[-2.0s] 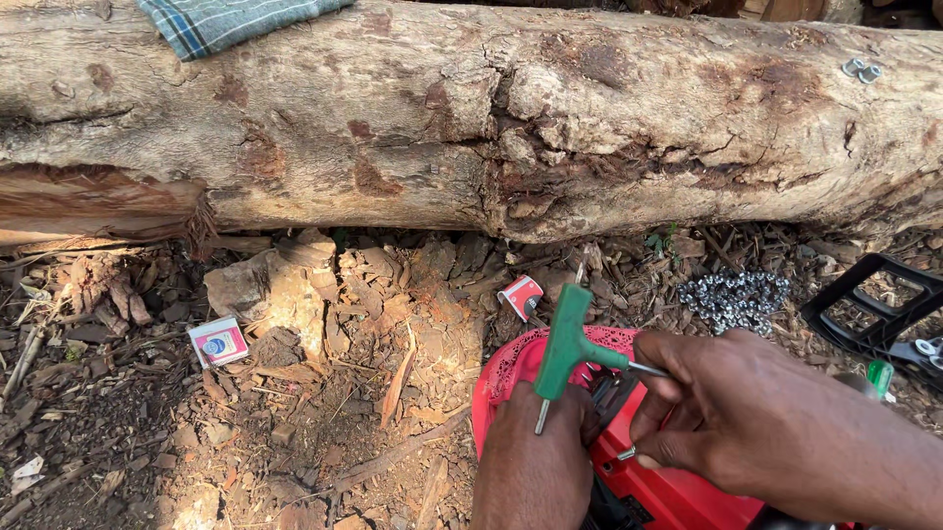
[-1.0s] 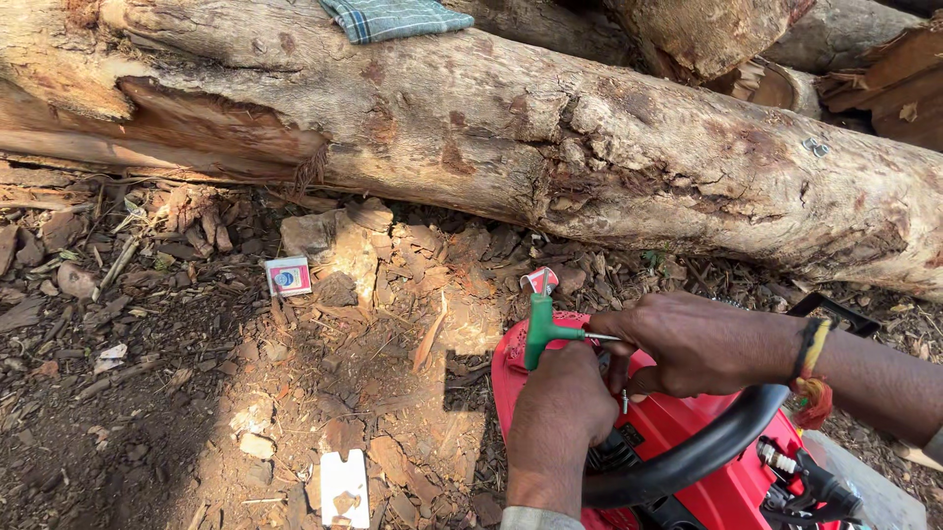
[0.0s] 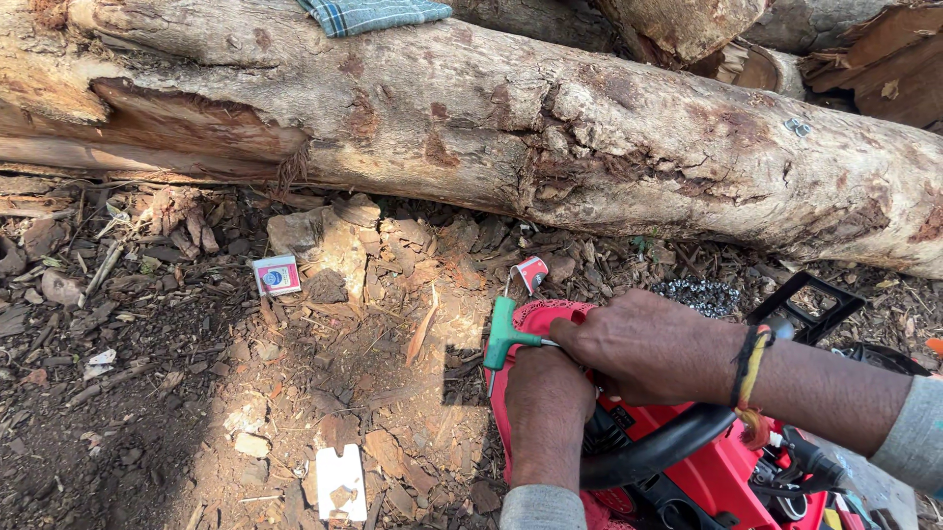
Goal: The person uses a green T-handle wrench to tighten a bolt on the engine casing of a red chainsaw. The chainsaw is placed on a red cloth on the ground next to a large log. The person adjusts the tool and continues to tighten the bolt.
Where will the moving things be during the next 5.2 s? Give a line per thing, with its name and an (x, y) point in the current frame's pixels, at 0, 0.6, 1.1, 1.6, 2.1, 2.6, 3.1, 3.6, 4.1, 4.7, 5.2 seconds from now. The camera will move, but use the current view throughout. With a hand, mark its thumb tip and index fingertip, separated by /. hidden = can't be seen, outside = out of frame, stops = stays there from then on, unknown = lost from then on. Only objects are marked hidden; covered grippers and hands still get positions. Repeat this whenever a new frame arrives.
green T-handle wrench: (505, 334) (517, 299) (532, 262) (546, 316) outside (822, 257) (802, 265) (738, 305) (753, 337) (768, 352) (749, 377)
left hand: (591, 386)/(561, 361) (594, 355)/(562, 337) (615, 327)/(599, 308) (643, 395)/(609, 348) (630, 406)/(614, 371) (629, 413)/(610, 379) (631, 414)/(606, 380) (624, 411)/(605, 387) (622, 408)/(604, 388) (627, 407)/(609, 395) (715, 388)/(701, 365)
right hand: (609, 388)/(573, 339) (615, 367)/(596, 304) (611, 325)/(598, 275) (644, 377)/(638, 333) (867, 230)/(837, 222) (795, 332)/(754, 298) (870, 253)/(749, 278) (810, 304)/(711, 301) (792, 342)/(716, 294) (721, 312)/(825, 378) (742, 345)/(809, 358)

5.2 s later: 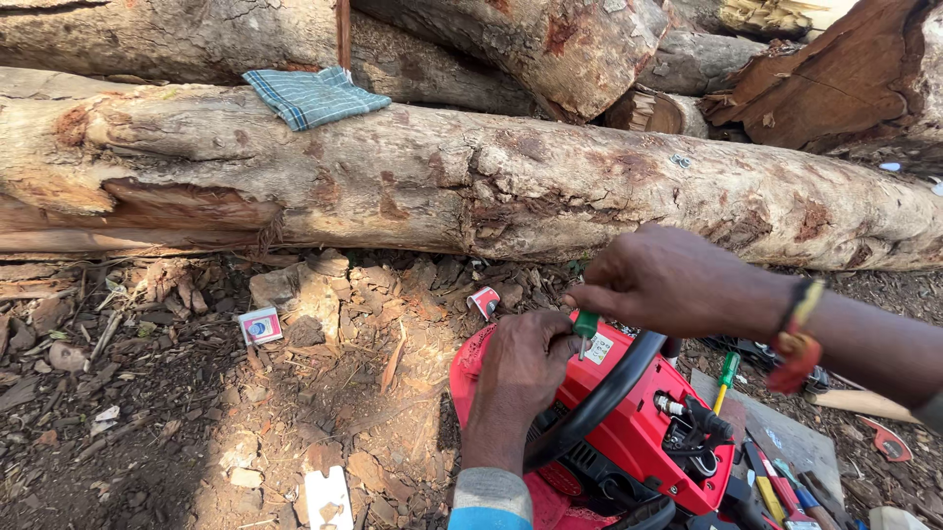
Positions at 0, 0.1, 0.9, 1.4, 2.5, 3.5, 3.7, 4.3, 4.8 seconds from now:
green T-handle wrench: (586, 321) (595, 330) (598, 323) (556, 345) (592, 328) (603, 328) (605, 328) (594, 326) (591, 336)
left hand: (581, 339)/(574, 327) (583, 345)/(580, 341) (574, 358)/(572, 351) (559, 361)/(565, 349) (571, 364)/(566, 356) stops
right hand: (575, 300)/(620, 304) (590, 339)/(587, 316) (617, 208)/(686, 226) (515, 272)/(515, 264) (574, 332)/(612, 307) (625, 339)/(608, 306) (638, 350)/(608, 300) (595, 330)/(596, 293) (578, 332)/(603, 297)

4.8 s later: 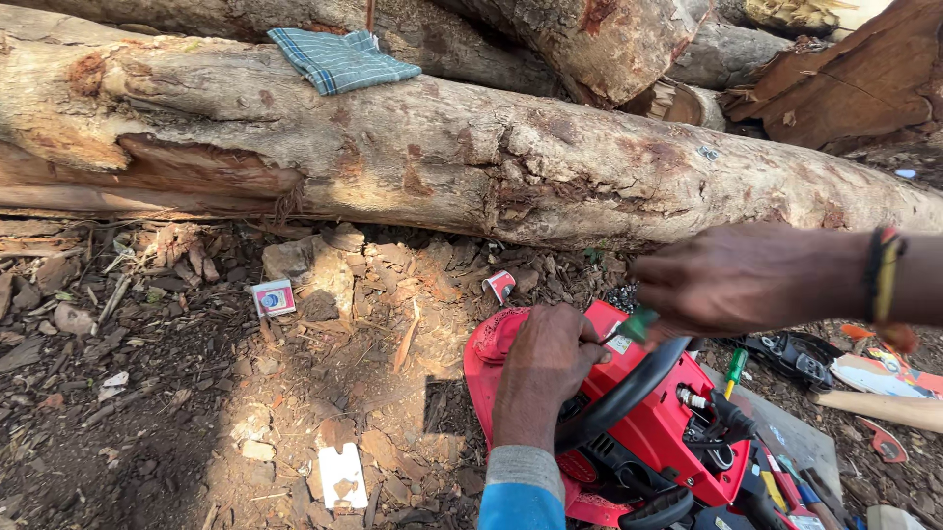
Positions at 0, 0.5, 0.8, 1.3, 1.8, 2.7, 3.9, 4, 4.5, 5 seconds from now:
green T-handle wrench: (638, 324) (635, 318) (627, 302) (645, 312) (644, 317) (641, 317) (622, 313) (628, 307) stops
right hand: (627, 318)/(650, 284) (632, 310)/(646, 282) (643, 307)/(622, 270) (644, 307)/(663, 300) (636, 316)/(621, 285) (625, 295)/(648, 284) (637, 332)/(660, 306) (610, 274)/(655, 320) (604, 264)/(647, 326) (614, 269)/(654, 320)

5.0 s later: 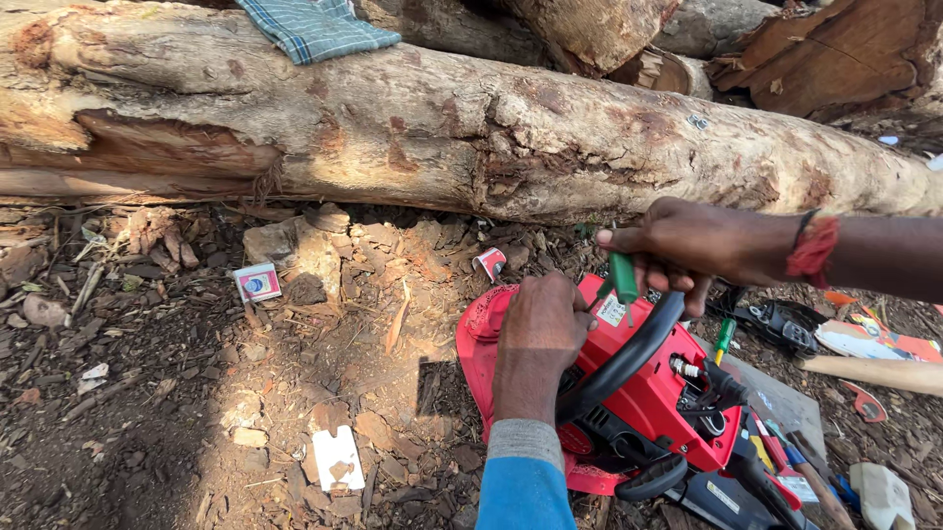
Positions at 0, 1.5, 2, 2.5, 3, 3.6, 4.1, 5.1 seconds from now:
green T-handle wrench: (620, 275) (634, 285) (633, 285) (628, 278) (633, 291) (626, 280) (634, 282) (640, 286)
left hand: (594, 318)/(583, 312) (597, 326)/(583, 320) (596, 328)/(583, 322) (595, 328)/(584, 323) (608, 332)/(587, 322) (601, 319)/(587, 316) stops
right hand: (609, 239)/(651, 290) (621, 252)/(655, 280) (614, 260)/(647, 282) (611, 250)/(672, 274) (603, 253)/(671, 303) (600, 272)/(645, 273) (681, 310)/(625, 251) (694, 312)/(631, 259)

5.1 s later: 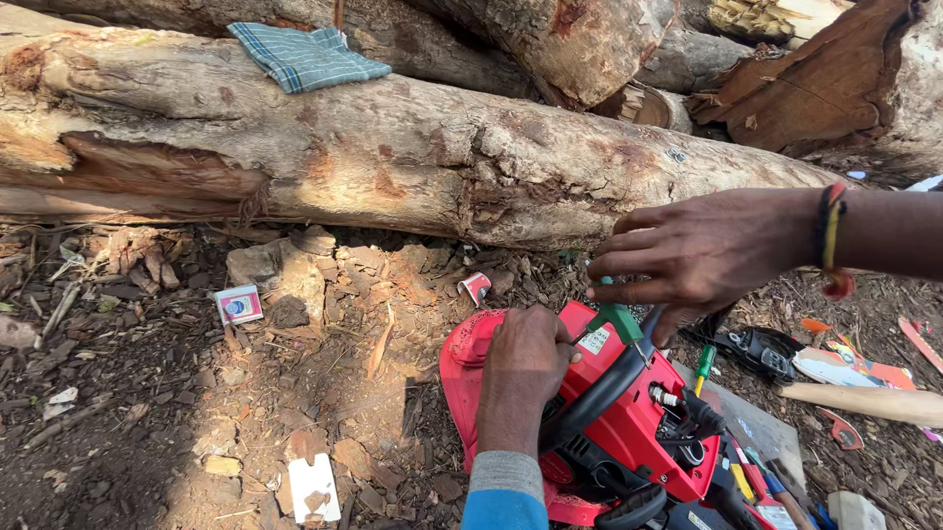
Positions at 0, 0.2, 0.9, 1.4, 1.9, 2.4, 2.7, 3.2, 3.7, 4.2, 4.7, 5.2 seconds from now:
green T-handle wrench: (617, 318) (615, 323) (600, 313) (621, 320) (610, 323) (594, 319) (601, 337) (858, 334) (786, 448) (793, 470) (753, 444) (836, 446)
left hand: (574, 351)/(566, 347) (575, 358)/(565, 348) (574, 357)/(558, 346) (573, 363)/(568, 354) (572, 358)/(562, 351) (567, 358)/(557, 355) (558, 361)/(554, 355) (729, 389)/(708, 380) (714, 502)/(698, 483) (704, 504)/(692, 480) (699, 505)/(687, 481) (757, 503)/(728, 490)
right hand: (669, 345)/(608, 291) (653, 349)/(627, 291) (577, 291)/(646, 328) (672, 365)/(579, 315) (639, 337)/(570, 289) (609, 347)/(605, 287) (611, 339)/(619, 297) (868, 364)/(837, 327) (820, 480)/(789, 432) (824, 506)/(797, 450) (765, 484)/(804, 461) (868, 477)/(827, 429)

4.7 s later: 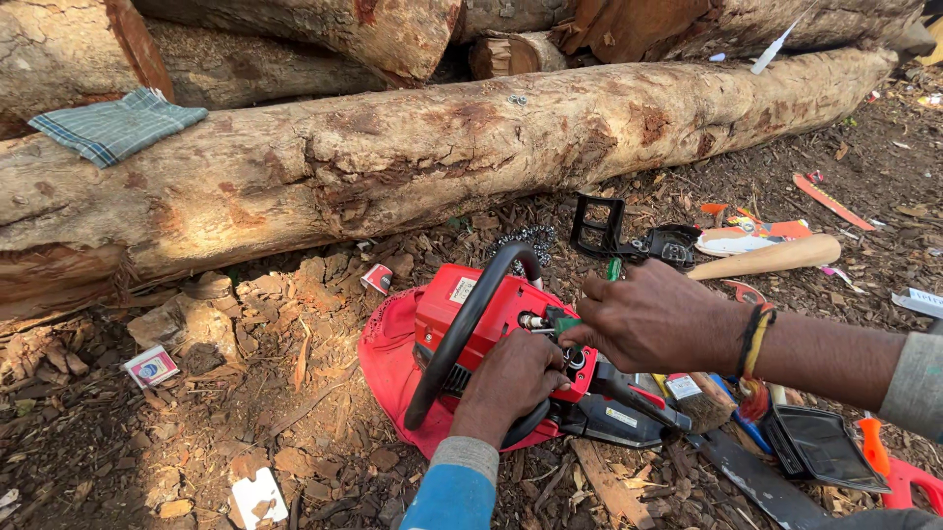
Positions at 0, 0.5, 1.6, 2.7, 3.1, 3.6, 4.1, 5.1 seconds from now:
green T-handle wrench: (563, 321) (611, 300) (616, 323) (626, 286) (618, 289) (614, 281) (575, 190) (573, 161)
left hand: (567, 384)/(558, 369) (601, 366)/(583, 364) (594, 371)/(575, 370) (608, 327)/(602, 321) (600, 340)/(587, 328) (596, 336)/(590, 328) (610, 252)/(599, 273) (570, 205)/(550, 207)
right hand: (572, 348)/(606, 321) (629, 316)/(608, 290) (619, 343)/(624, 305) (656, 286)/(612, 264) (636, 300)/(638, 278) (616, 295)/(638, 273) (681, 212)/(671, 194) (629, 278)/(609, 284)

